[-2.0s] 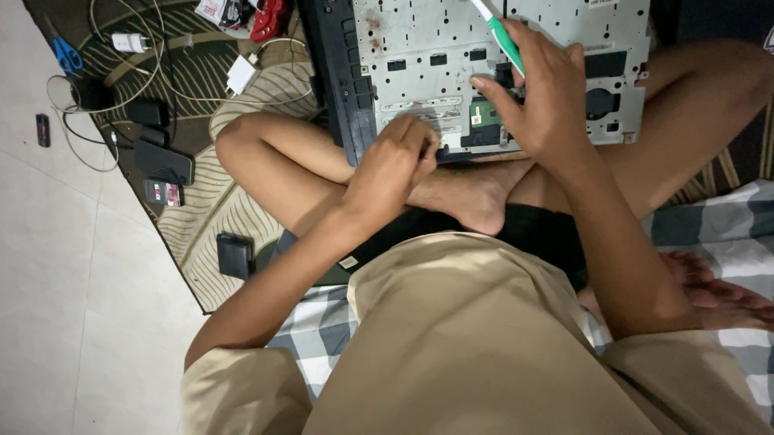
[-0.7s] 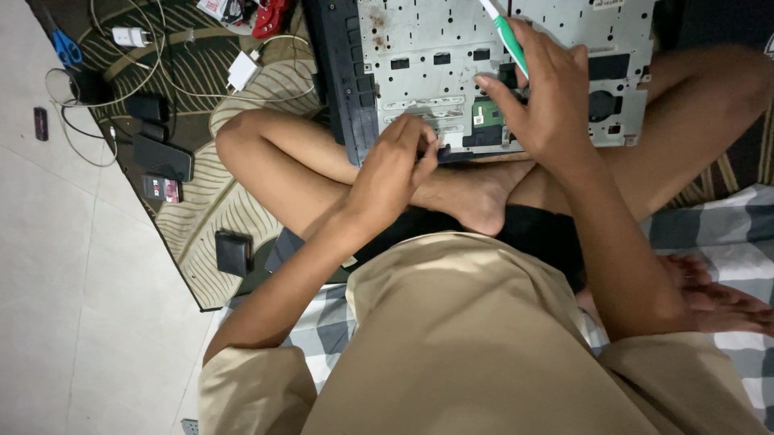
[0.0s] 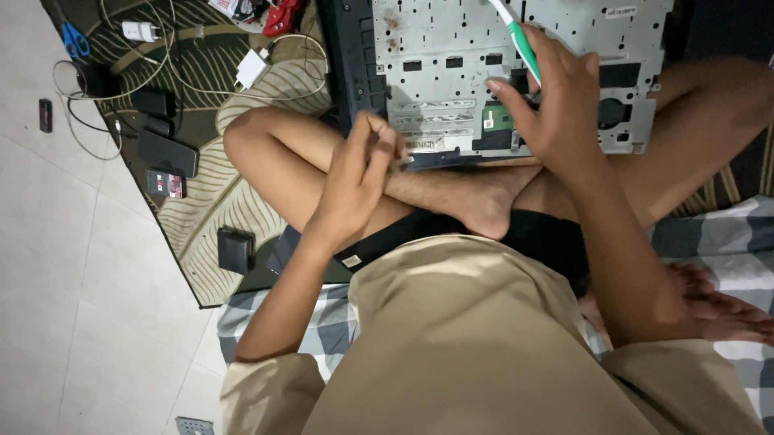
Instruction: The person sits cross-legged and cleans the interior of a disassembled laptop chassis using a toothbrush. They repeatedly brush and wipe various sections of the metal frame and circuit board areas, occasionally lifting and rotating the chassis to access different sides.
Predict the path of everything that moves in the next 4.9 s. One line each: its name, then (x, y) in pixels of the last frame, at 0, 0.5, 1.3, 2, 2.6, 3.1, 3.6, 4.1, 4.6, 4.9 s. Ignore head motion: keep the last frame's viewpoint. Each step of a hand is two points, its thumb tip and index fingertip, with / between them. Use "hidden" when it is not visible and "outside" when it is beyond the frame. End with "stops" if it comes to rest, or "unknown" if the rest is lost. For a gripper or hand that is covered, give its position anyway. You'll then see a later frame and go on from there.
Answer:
green and white toothbrush: (521, 42) (518, 43) (518, 38) (518, 41) (518, 116) (503, 187) (480, 195) (493, 187) (492, 176) (606, 164)
perforated silver metal laptop plate: (518, 58) (516, 60) (515, 58) (514, 56) (529, 61) (529, 61) (537, 57) stops
left hand: (393, 139)/(393, 148) (444, 147)/(426, 149) (271, 125)/(297, 126) outside (234, 6)/outside (419, 139)/(429, 102) (416, 140)/(433, 102) (415, 138)/(430, 99) (415, 133)/(428, 94) (424, 132)/(429, 87)
right hand: (490, 79)/(516, 28) (490, 81)/(514, 32) (490, 78)/(510, 25) (489, 80)/(508, 31) (532, 136)/(522, 98) (512, 214)/(509, 183) (484, 210)/(478, 177) (496, 202)/(498, 172) (497, 194)/(501, 165) (585, 177)/(617, 155)

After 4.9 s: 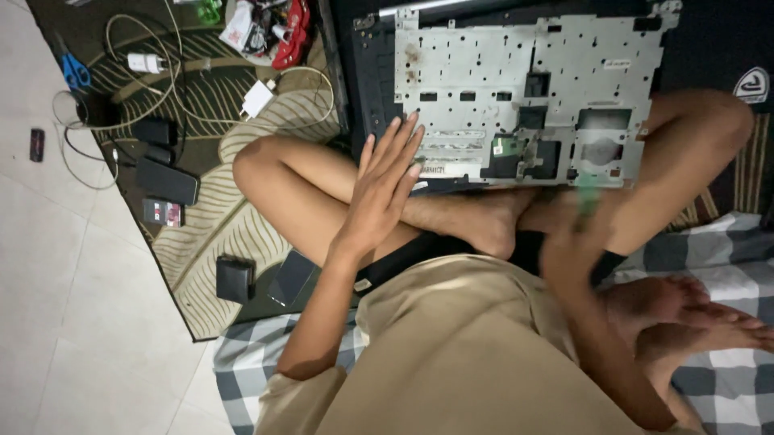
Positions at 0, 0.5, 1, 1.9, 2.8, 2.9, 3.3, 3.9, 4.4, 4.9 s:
green and white toothbrush: (588, 193) (694, 159) (748, 67) (515, 82) (530, 115) (530, 82) (518, 81) stops
perforated silver metal laptop plate: (525, 100) (520, 103) (517, 62) (506, 74) (512, 76) stops
left hand: (420, 168)/(425, 128) (426, 164)/(428, 126) (425, 148)/(422, 113) (429, 142)/(424, 101) (427, 137)/(427, 100) (429, 138)/(427, 100) (437, 143)/(427, 98) (443, 141)/(431, 99) stops
right hand: (570, 206)/(597, 186) (620, 172)/(651, 191) (642, 102)/(679, 131) (523, 103)/(516, 65) (550, 133)/(550, 129) (551, 93)/(551, 92) (478, 166)/(489, 173) (476, 159)/(499, 174) stops

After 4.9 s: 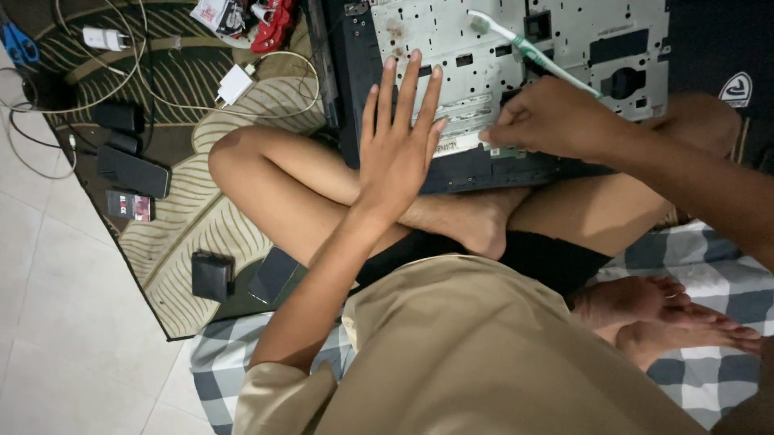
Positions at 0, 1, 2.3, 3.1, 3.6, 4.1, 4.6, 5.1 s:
right hand: (479, 137)/(500, 153) (477, 134)/(505, 152) (476, 136)/(496, 156) (485, 141)/(507, 161) (481, 144)/(515, 163) (482, 143)/(508, 160) (480, 144)/(503, 160) (483, 142)/(522, 162)

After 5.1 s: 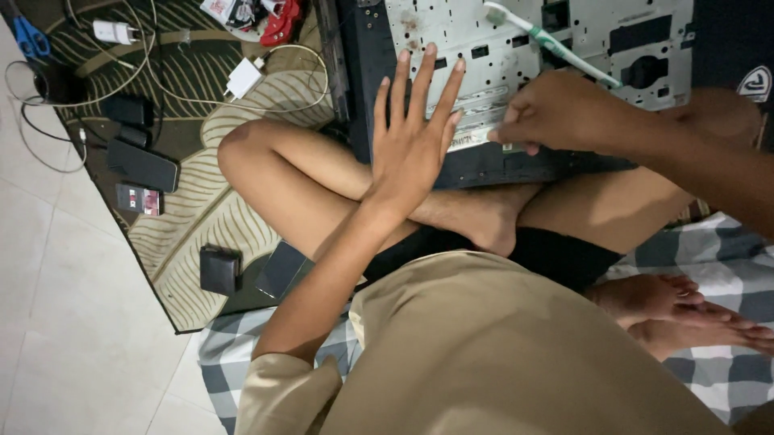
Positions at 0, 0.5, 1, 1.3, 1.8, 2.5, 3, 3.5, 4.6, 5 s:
left hand: (461, 108)/(461, 67) (462, 108)/(461, 64) (461, 107)/(462, 63) (459, 107)/(461, 63) (459, 106)/(461, 61) (434, 130)/(450, 73) (440, 133)/(454, 74) stops
right hand: (490, 135)/(530, 157) (474, 135)/(502, 160) (469, 139)/(498, 158) (464, 138)/(486, 158) (464, 140)/(493, 161) (474, 134)/(502, 154) (487, 134)/(519, 159) (489, 129)/(517, 153) (474, 131)/(504, 155) (478, 137)/(503, 156)

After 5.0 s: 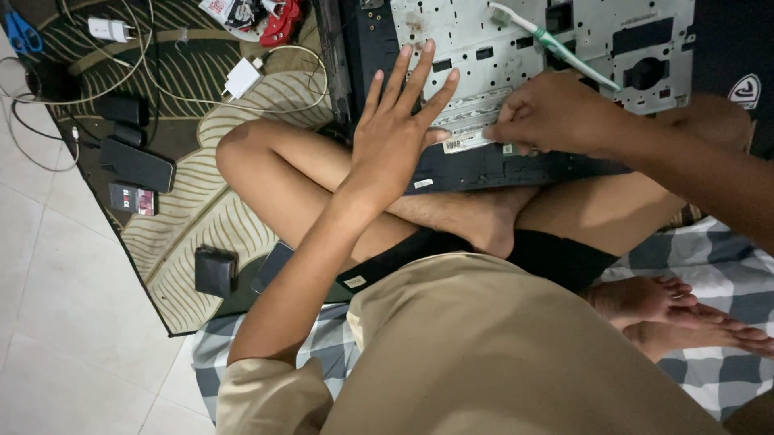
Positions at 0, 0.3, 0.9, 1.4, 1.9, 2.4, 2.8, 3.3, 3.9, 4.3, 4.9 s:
right hand: (483, 134)/(508, 153) (486, 131)/(515, 153) (481, 132)/(497, 149) (479, 135)/(498, 150) (478, 135)/(496, 151) (474, 137)/(491, 151) (470, 133)/(493, 150) (473, 136)/(494, 150) (472, 139)/(491, 151) (463, 141)/(480, 154) (505, 123)/(508, 105)

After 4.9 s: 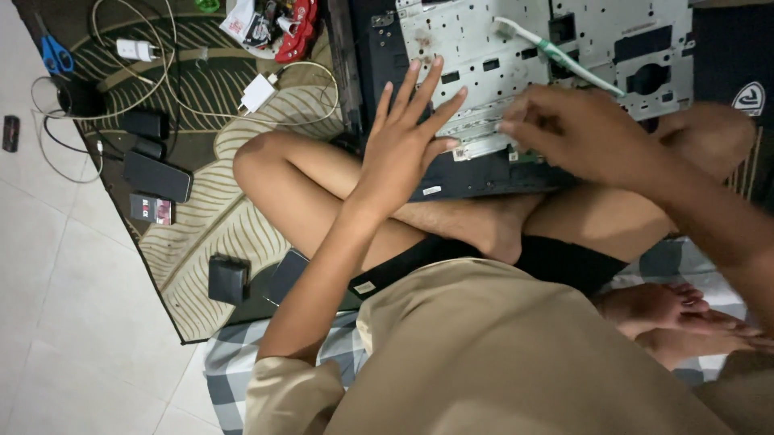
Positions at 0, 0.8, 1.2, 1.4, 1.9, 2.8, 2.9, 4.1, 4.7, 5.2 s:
left hand: (455, 139)/(467, 92) (464, 148)/(454, 146) (460, 146)/(453, 143) (455, 143)/(450, 140) (457, 146)/(460, 134) (455, 145)/(455, 140) (456, 147)/(458, 136) (452, 149)/(449, 147) (453, 144)/(448, 139) (454, 149)/(446, 145)
right hand: (504, 137)/(507, 120) (569, 123)/(546, 148) (533, 121)/(520, 137) (534, 125)/(522, 142) (520, 128)/(519, 132) (520, 122)/(520, 123) (519, 124)/(521, 123) (519, 124)/(522, 127) stops

